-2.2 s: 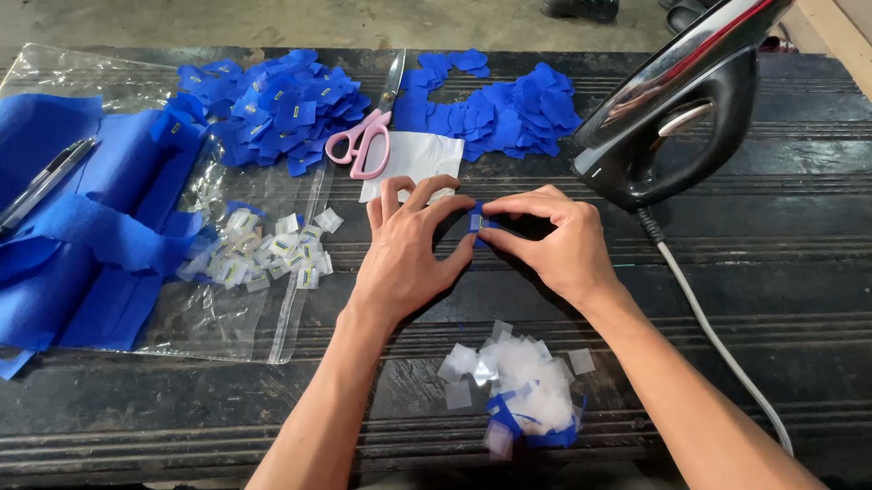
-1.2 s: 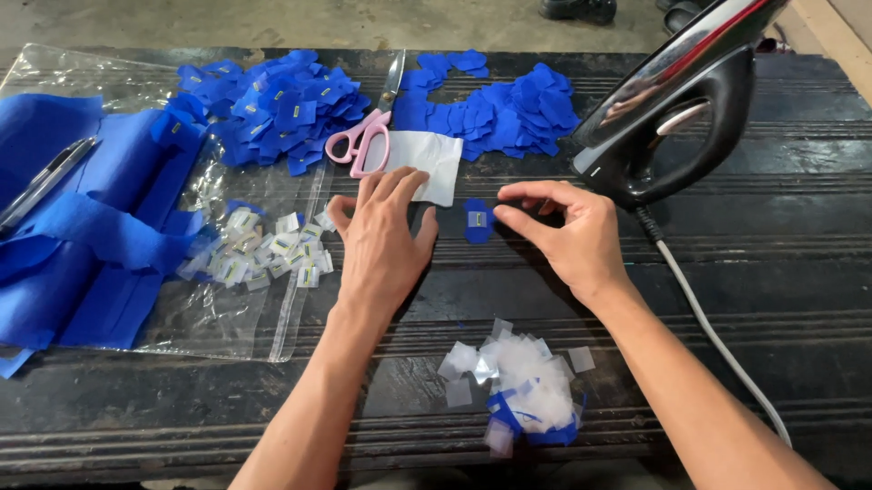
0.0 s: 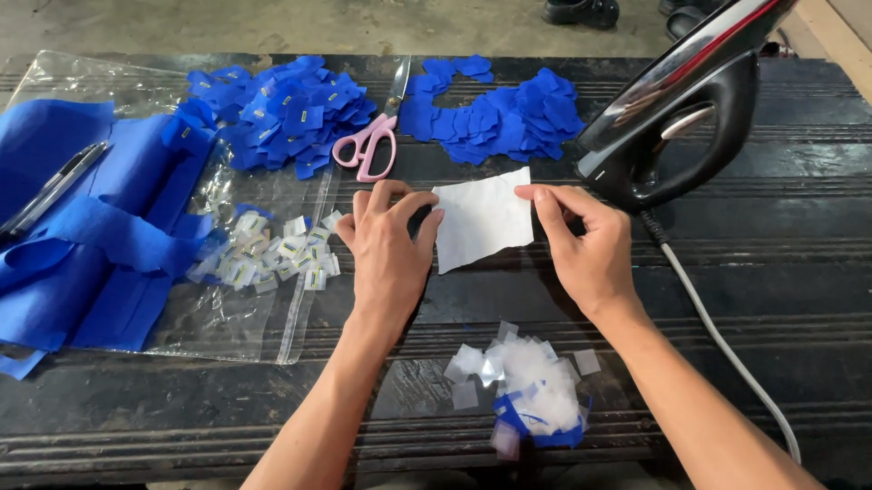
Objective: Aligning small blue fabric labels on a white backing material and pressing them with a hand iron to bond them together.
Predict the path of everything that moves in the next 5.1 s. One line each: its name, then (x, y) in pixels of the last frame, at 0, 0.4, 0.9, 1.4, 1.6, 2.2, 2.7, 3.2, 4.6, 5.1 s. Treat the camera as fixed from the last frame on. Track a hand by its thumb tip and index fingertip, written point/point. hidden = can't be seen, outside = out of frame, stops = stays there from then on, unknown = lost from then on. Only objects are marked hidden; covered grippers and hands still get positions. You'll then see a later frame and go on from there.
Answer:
black and chrome iron: (679, 113) (679, 113) (679, 113) (679, 113) (679, 113) (677, 110) (606, 131) (616, 218) (611, 229) (607, 227)
left hand: (437, 216)/(435, 205) (440, 217)/(436, 206) (437, 213)/(433, 199) (480, 244)/(470, 206) (480, 242)/(471, 206) (482, 241)/(470, 208) (483, 242)/(470, 208) (487, 247)/(469, 208) stops
right hand: (535, 186)/(515, 190) (519, 218)/(520, 201) (516, 238)/(521, 215) (517, 239)/(520, 215) (526, 222)/(528, 195) (704, 138)/(708, 148) (617, 96)/(647, 113) (590, 195)/(631, 177) (589, 223)/(613, 179) (581, 217)/(610, 174)

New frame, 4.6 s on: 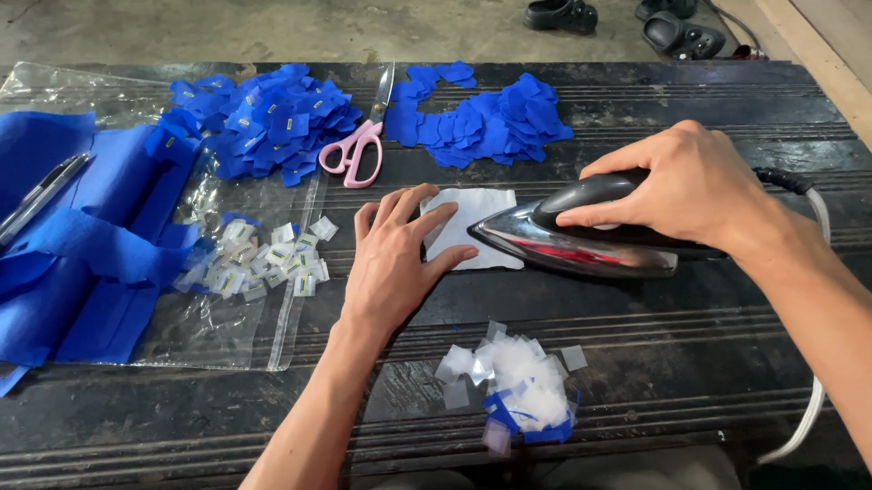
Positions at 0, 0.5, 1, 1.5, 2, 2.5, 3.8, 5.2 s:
black and chrome iron: (593, 229) (588, 226) (586, 233) (619, 129) (661, 103) (659, 111) stops
white pressing cloth: (471, 229) (472, 229) (472, 229) (473, 229) (474, 229) (472, 229) (466, 211) (423, 192)
left hand: (474, 250)/(455, 210) (474, 251)/(454, 211) (474, 251)/(455, 211) (473, 252)/(454, 212) (473, 251)/(454, 213) (470, 247)/(453, 213) (456, 230)/(453, 232) (448, 210)/(421, 209)
right hand: (571, 223)/(593, 180) (564, 218)/(590, 175) (569, 226)/(589, 186) (649, 91)/(659, 99) (698, 92)/(702, 113) (698, 101)/(696, 124) (514, 223)/(515, 222) (492, 242)/(480, 234)

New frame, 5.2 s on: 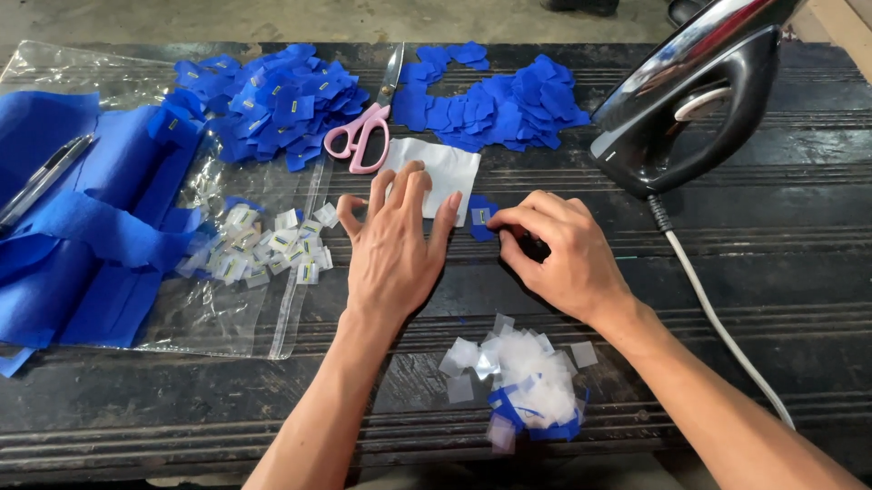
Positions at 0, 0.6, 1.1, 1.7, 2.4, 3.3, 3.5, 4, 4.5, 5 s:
white pressing cloth: (432, 178) (419, 171) stops
clear label transfer film: (481, 216) (481, 216) (482, 219) (480, 217) (482, 219) (511, 316) stops
left hand: (458, 198)/(430, 196) (451, 196)/(418, 191) (478, 234)/(468, 202) (472, 233)/(469, 203) (470, 235)/(470, 202) (470, 232)/(471, 212) (471, 225)/(475, 209) (478, 231)/(472, 181) (461, 228)/(449, 160) (458, 221)/(439, 157)
right hand: (502, 232)/(490, 223) (503, 234)/(491, 225) (496, 220)/(492, 204) (485, 225)/(484, 206) (492, 219)/(489, 211) (506, 237)/(498, 220) (491, 196)/(484, 154) (477, 197)/(479, 168) (464, 213)/(471, 183) (469, 220)/(469, 184)

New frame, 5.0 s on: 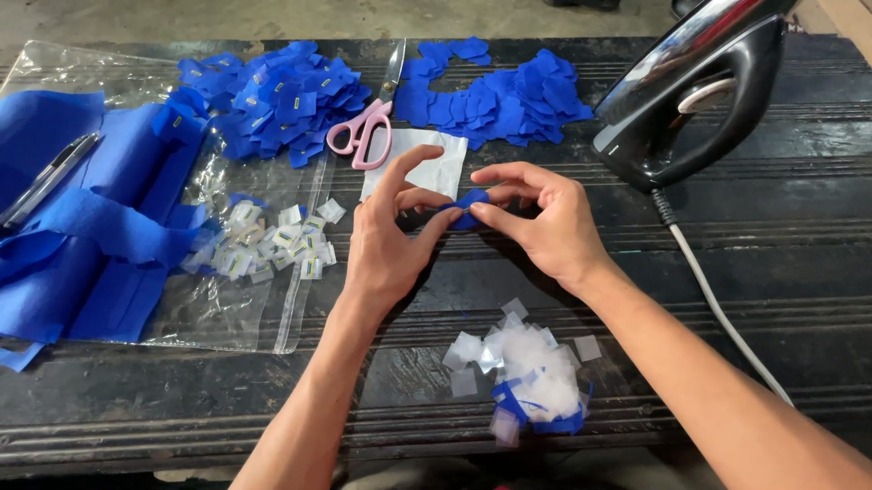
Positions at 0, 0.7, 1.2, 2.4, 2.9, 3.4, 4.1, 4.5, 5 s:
small blue fabric piece: (466, 210) (468, 213) (464, 212) (468, 213) (469, 213) (468, 210) (380, 124) hidden hidden
left hand: (460, 214)/(440, 150) (455, 211)/(442, 157) (457, 218)/(442, 164) (459, 211)/(449, 168) (463, 215)/(453, 172) (461, 210)/(455, 181) (368, 131)/(369, 126) (291, 85)/(291, 86) (441, 158)/(447, 145)
right hand: (471, 214)/(471, 177) (471, 211)/(467, 175) (468, 214)/(468, 180) (472, 212)/(474, 176) (478, 212)/(475, 179) (478, 210)/(474, 179) (502, 193)/(484, 181) stops

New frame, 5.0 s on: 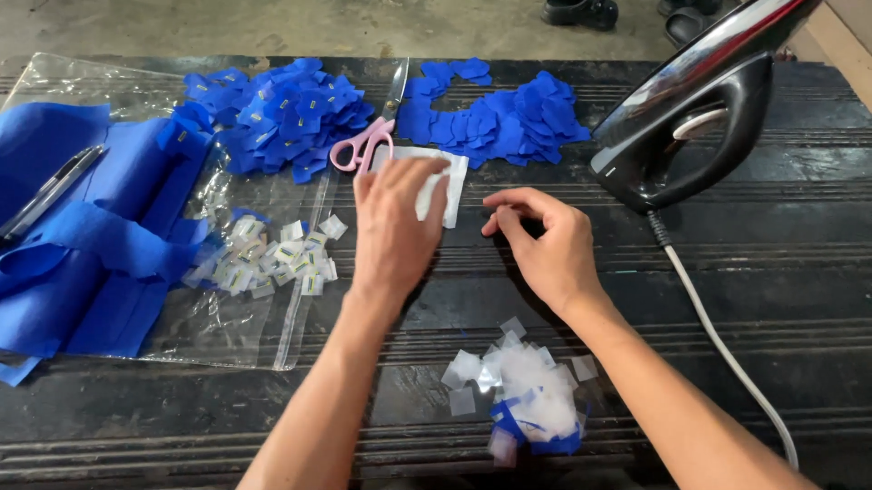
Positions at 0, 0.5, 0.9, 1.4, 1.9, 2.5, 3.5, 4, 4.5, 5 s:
small blue fabric piece: hidden hidden (509, 157) (485, 214) (488, 216) (480, 227) (478, 227) (479, 227) hidden hidden
clear label transfer film: hidden hidden hidden hidden hidden hidden hidden (346, 212) (496, 204) (494, 218)
left hand: (443, 179)/(450, 167) (442, 195)/(441, 187) (441, 195)/(440, 189) (454, 201)/(453, 189) (483, 229)/(482, 228) (423, 207)/(439, 197) (348, 229)/(320, 215) (357, 211)/(340, 190) (498, 208)/(484, 186) (490, 215)/(495, 209)
right hand: (504, 211)/(483, 205) (501, 169)/(488, 152) (501, 179)/(487, 162) (525, 208)/(513, 196) (517, 193)/(503, 176) (491, 219)/(489, 215) (489, 222)/(486, 213) (490, 224)/(486, 213) (488, 231)/(499, 185) (493, 229)/(495, 208)

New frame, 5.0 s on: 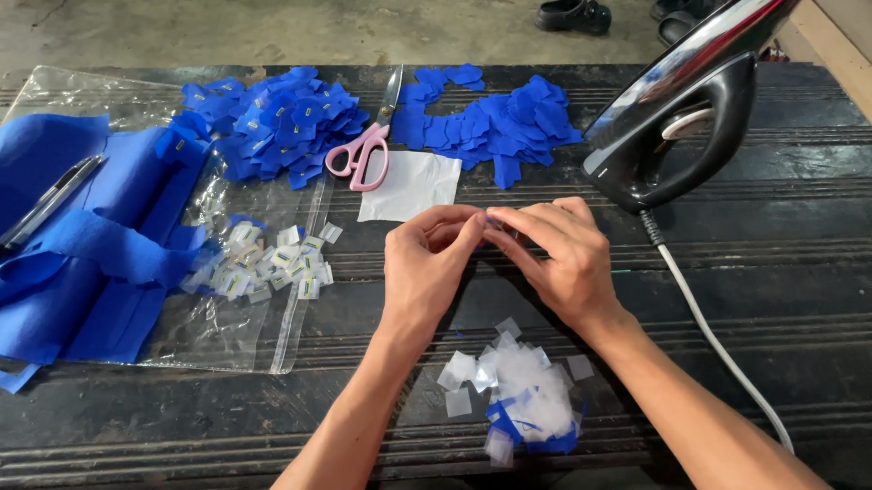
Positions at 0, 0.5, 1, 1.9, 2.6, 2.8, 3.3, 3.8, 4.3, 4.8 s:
clear label transfer film: (488, 220) (486, 217) (490, 225) (480, 231) (498, 204) (482, 216) (472, 228) stops
left hand: (483, 218)/(488, 212) (481, 230)/(480, 211) (481, 228)/(479, 213) (473, 229)/(470, 205) (464, 227)/(465, 203) (467, 238)/(467, 211) (468, 242)/(471, 217) stops
right hand: (487, 232)/(488, 211) (488, 232)/(490, 201) (483, 235)/(495, 215) (480, 238)/(485, 229) (500, 212)/(500, 206) (487, 224)/(488, 214) (478, 236)/(480, 222) (480, 234)/(478, 211) stops

